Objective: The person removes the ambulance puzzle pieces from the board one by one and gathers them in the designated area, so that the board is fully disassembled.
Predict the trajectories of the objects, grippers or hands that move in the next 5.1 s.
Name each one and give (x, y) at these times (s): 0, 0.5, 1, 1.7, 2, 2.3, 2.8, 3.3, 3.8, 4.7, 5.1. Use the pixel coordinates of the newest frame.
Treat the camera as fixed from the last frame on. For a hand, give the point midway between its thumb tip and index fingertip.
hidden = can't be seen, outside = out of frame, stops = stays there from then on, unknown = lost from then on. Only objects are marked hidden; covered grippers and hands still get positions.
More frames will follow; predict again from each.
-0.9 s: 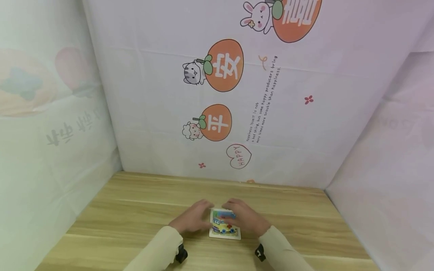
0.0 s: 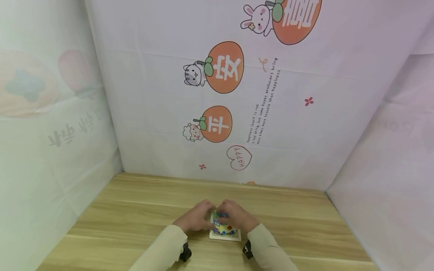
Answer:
green corner puzzle piece: (217, 215) (216, 216) (217, 216) (217, 216) (217, 215) (217, 215) (215, 215) (221, 211) (239, 200) (248, 197) (249, 200)
right hand: (221, 219) (221, 218) (222, 218) (224, 217) (223, 216) (223, 216) (220, 213) (226, 208) (244, 196) (254, 194) (254, 197)

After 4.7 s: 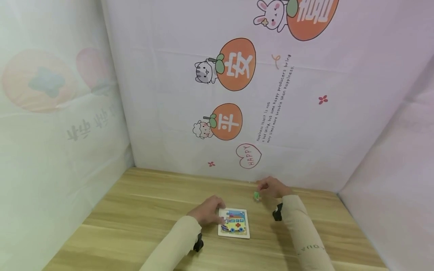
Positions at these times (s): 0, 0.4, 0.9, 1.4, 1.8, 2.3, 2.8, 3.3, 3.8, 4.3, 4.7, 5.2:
right hand: (263, 193) (263, 196) (263, 197) (264, 196) (259, 200) (246, 210) (239, 217) stops

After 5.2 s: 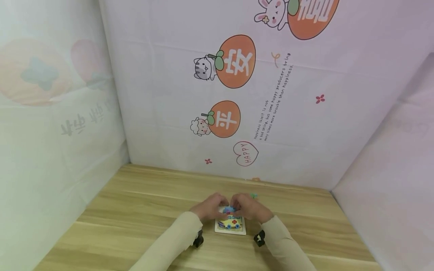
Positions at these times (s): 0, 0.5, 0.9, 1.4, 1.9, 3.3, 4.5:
blue and red edge puzzle piece: (229, 210) (228, 209) (238, 206) (261, 197) (268, 196) stops
right hand: (236, 212) (236, 206) (248, 203) (270, 195) (276, 195) (272, 196) (242, 214)

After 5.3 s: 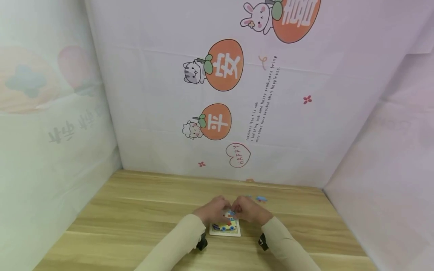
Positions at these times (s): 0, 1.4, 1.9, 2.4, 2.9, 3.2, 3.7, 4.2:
blue corner puzzle piece: (232, 214) (237, 211) (263, 204) (277, 200) (274, 200) (275, 200) (276, 201) hidden
right hand: (236, 216) (243, 208) (267, 201) (281, 198) (280, 197) (279, 198) (279, 197) (265, 202)

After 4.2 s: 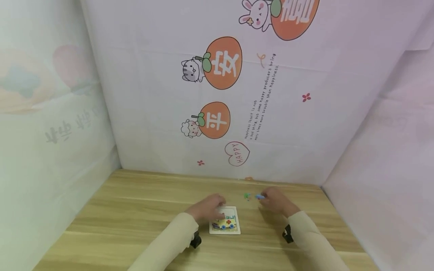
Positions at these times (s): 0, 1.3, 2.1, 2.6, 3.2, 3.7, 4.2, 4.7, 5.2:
white and blue patterned puzzle piece: (217, 218) (216, 218) (216, 217) (217, 215) (239, 210) (254, 202) (251, 209) stops
left hand: (230, 211) (220, 220) stops
right hand: (264, 200) (222, 220) (222, 217) (224, 214) (244, 208) (260, 200) (257, 206) (256, 207) (253, 205)

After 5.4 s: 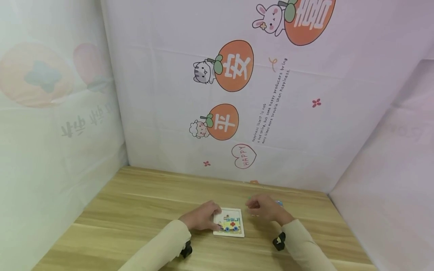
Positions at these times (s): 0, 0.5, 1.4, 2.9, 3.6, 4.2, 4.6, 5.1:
yellow and teal puzzle piece: (229, 221) (229, 221) (229, 220) (232, 221) (262, 213) (271, 212) stops
right hand: (252, 209) (235, 218) (234, 219) (237, 213) (267, 206) (277, 207) (275, 210) (273, 208)

